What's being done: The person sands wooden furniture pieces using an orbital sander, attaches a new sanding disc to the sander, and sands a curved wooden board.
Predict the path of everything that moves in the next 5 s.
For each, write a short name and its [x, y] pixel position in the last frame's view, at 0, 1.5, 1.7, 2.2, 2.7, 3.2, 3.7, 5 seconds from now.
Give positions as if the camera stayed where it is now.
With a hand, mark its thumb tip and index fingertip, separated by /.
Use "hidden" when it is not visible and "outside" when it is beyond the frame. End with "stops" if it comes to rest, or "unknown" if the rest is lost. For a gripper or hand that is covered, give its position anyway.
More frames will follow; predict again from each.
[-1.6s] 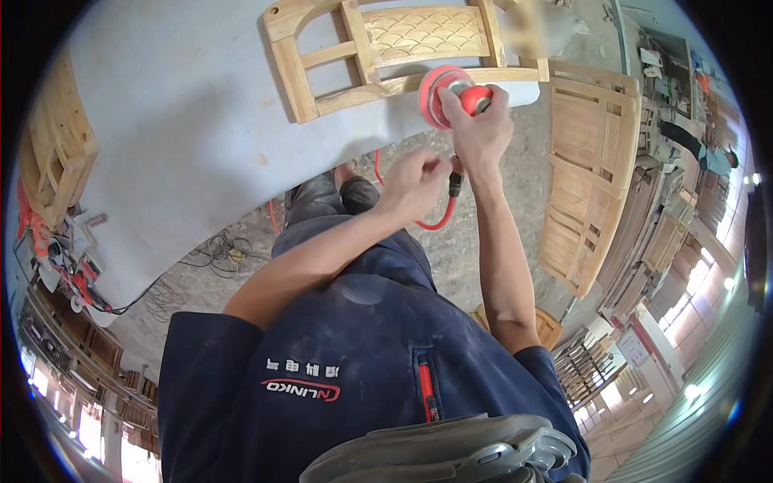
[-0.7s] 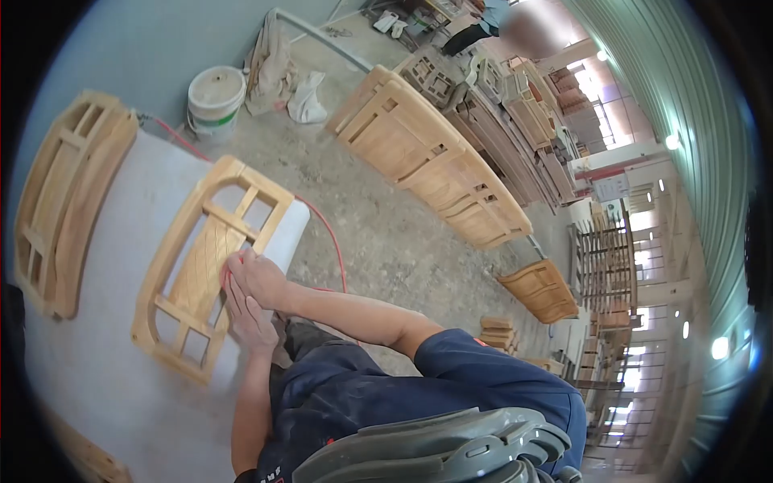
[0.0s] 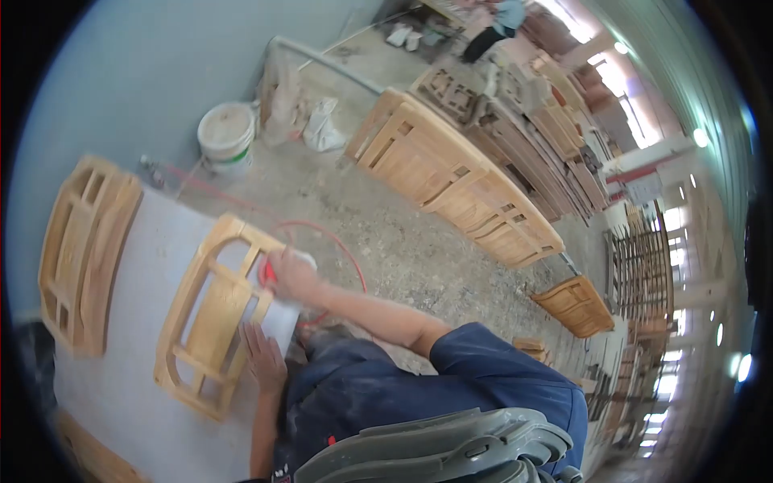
red pneumatic orbital sander: [271, 273] [217, 282] [205, 279] [209, 282] [234, 282] [235, 286] [225, 283] [236, 271]
left hand: [270, 341]/[254, 324] [219, 314]/[208, 306] [220, 305]/[201, 291] [230, 298]/[205, 283] [244, 340]/[233, 336] [254, 333]/[239, 332] [251, 332]/[240, 333] [236, 337]/[218, 325]
right hand: [270, 278]/[278, 262] [216, 292]/[218, 260] [209, 286]/[215, 259] [221, 284]/[223, 263] [239, 296]/[228, 263] [241, 300]/[226, 267] [227, 295]/[220, 263] [233, 281]/[240, 251]

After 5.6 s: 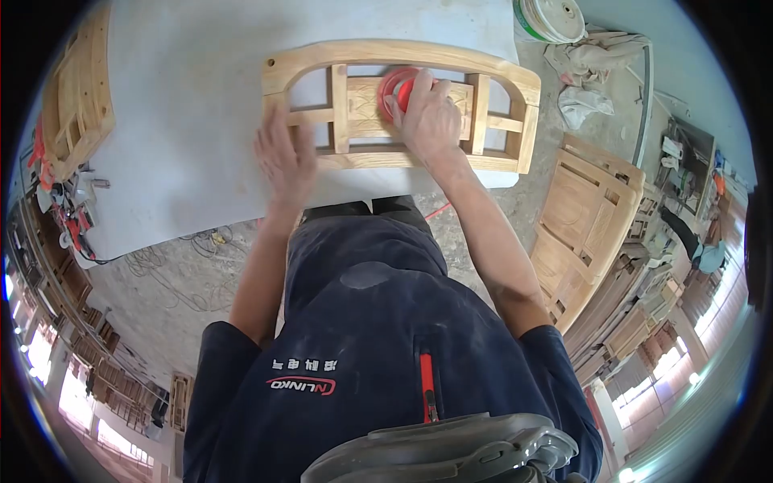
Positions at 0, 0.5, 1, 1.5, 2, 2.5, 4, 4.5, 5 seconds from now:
red pneumatic orbital sander: [403, 95] [372, 114] [390, 91] [451, 103] [400, 116] [451, 114] [418, 118] [455, 197] [361, 165]
left hand: [314, 129]/[294, 108] [283, 85]/[268, 79] [281, 89]/[273, 80] [285, 87]/[265, 79] [284, 87]/[262, 77] [377, 178]/[397, 147] [370, 143]/[397, 135] [422, 218]/[427, 209] [331, 220]/[332, 187]
right hand: [390, 103]/[427, 79] [353, 126]/[386, 103] [373, 87]/[413, 80] [439, 107]/[472, 103] [383, 118]/[416, 105] [438, 113]/[470, 112] [389, 122]/[461, 120] [455, 200]/[487, 193] [350, 176]/[385, 159]

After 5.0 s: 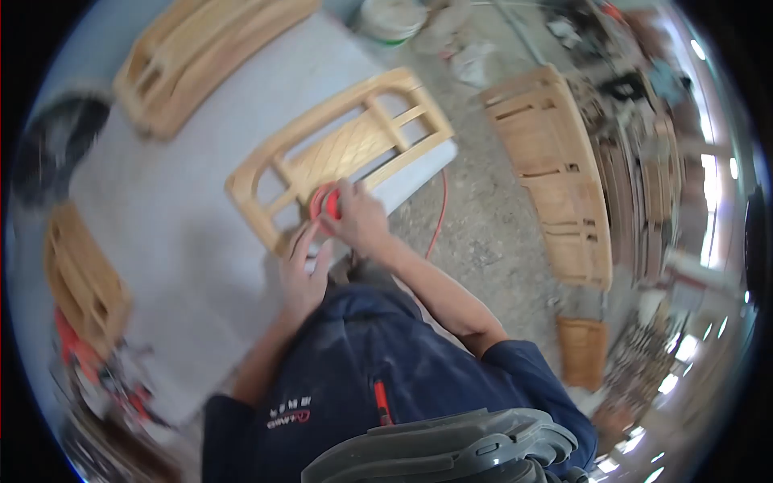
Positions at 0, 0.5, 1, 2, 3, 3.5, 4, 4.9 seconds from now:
red pneumatic orbital sander: [329, 204] [280, 174] [274, 184] [300, 190] [289, 181] [309, 238] [341, 153] [320, 178]
left hand: [329, 246]/[317, 226] [300, 207]/[281, 181] [284, 213]/[272, 184] [252, 209]/[243, 209] [246, 216]/[242, 213] [265, 232]/[251, 219] [245, 207]/[247, 215] [242, 220]/[246, 219]
right hand: [326, 216]/[341, 189] [285, 186]/[301, 161] [278, 193]/[294, 175] [299, 205]/[295, 170] [283, 194]/[292, 159] [310, 255]/[305, 217] [326, 153]/[352, 135] [307, 159]/[314, 178]

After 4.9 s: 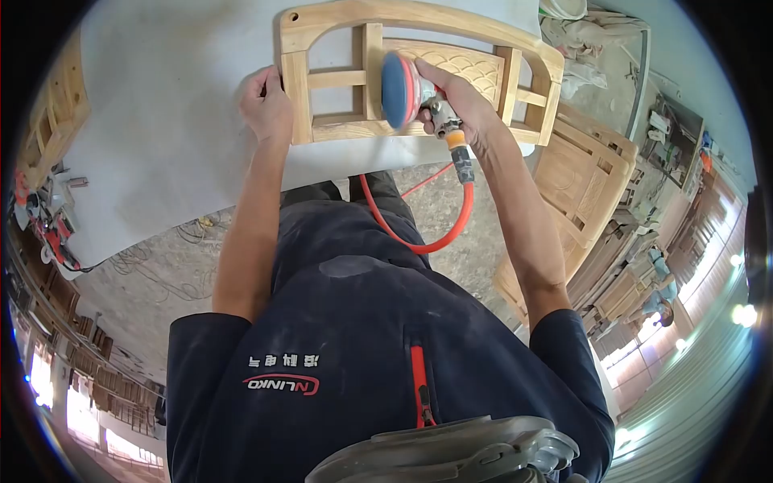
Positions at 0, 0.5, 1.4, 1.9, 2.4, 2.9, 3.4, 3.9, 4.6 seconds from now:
red pneumatic orbital sander: [417, 93] [438, 114] [495, 93] [498, 85] [486, 99] [478, 97] [492, 78] [435, 63] [504, 112]
curved wooden frame with carved panel: [437, 75] [447, 80] [428, 67] [403, 67] [433, 70] [433, 70] [433, 70] [452, 74] [494, 98]
left hand: [273, 71]/[278, 71] [367, 80]/[363, 103] [490, 70]/[493, 77] [493, 63]/[496, 75] [476, 82]/[473, 93] [458, 80]/[446, 92] [403, 56]/[392, 59] [306, 28]/[319, 32] [488, 10]/[510, 30]
right hand: [419, 61]/[409, 87] [426, 121]/[459, 102] [561, 101]/[565, 106] [549, 92]/[545, 97] [541, 155]/[570, 129] [456, 120]/[483, 85] [481, 77]/[512, 80] [418, 68]/[457, 56] [485, 126]/[526, 102]

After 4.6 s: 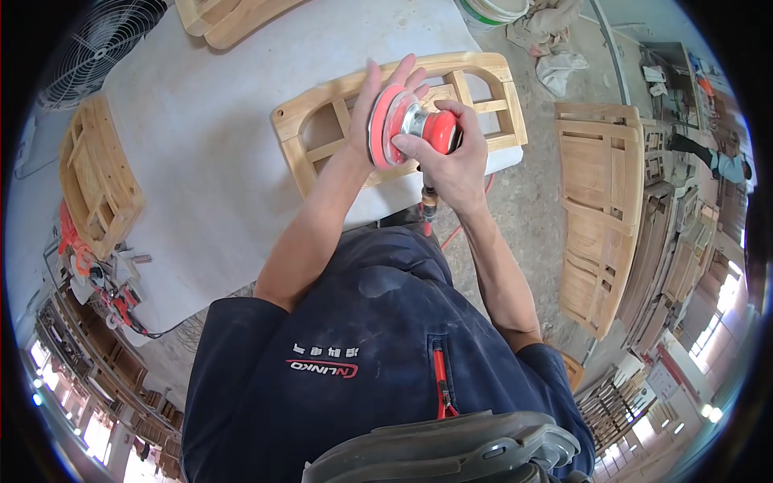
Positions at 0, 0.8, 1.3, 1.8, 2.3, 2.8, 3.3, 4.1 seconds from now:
red pneumatic orbital sander: [414, 127] [520, 142] [518, 133] [531, 145] [518, 149] [500, 172] [501, 182] [482, 183]
left hand: [370, 63]/[414, 62] [317, 110]/[292, 87] [422, 106]/[411, 94] [515, 182]/[520, 136] [501, 166]/[492, 146] [480, 166]/[475, 164] [472, 172]/[474, 177] [448, 180]/[449, 181]
right hand: [396, 143]/[435, 110] [544, 146]/[533, 121] [545, 135]/[529, 111] [559, 156]/[528, 110] [515, 164]/[523, 128] [491, 187]/[505, 152] [492, 197]/[507, 162] [472, 200]/[495, 166]

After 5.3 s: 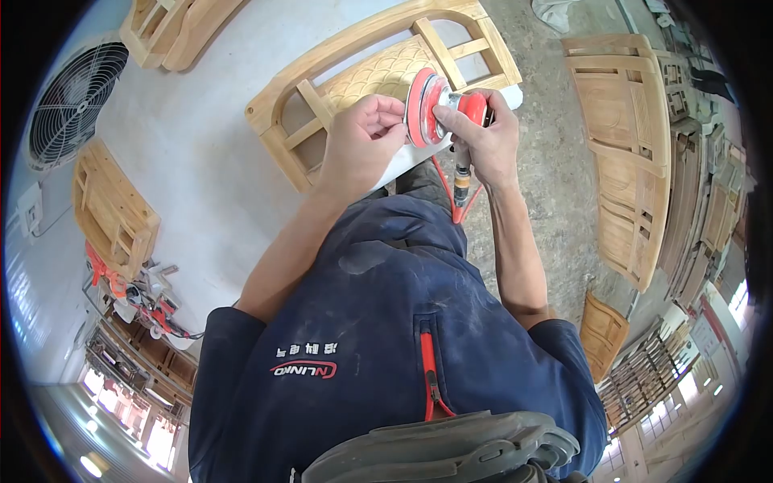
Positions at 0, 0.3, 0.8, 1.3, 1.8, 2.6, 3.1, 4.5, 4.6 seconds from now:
red pneumatic orbital sander: [444, 110] [448, 102] [450, 95] [457, 106] [466, 149] [520, 151] [395, 126] [301, 111] [299, 113]
curved wooden frame with carved panel: [378, 85] [378, 85] [378, 85] [380, 82] [382, 77] outside [236, 113] [193, 120] [193, 115]
left hand: [407, 126]/[408, 111] [404, 117]/[400, 101] [408, 118]/[403, 121] [279, 133]/[258, 144] [270, 120]/[257, 124] unknown
right hand: [437, 111]/[462, 106] [443, 98]/[469, 100] [441, 91]/[472, 95] [451, 101]/[472, 102] [461, 147]/[479, 151] [517, 160]/[532, 144] [394, 142]/[409, 90] [293, 116]/[319, 83] [293, 123]/[318, 91]

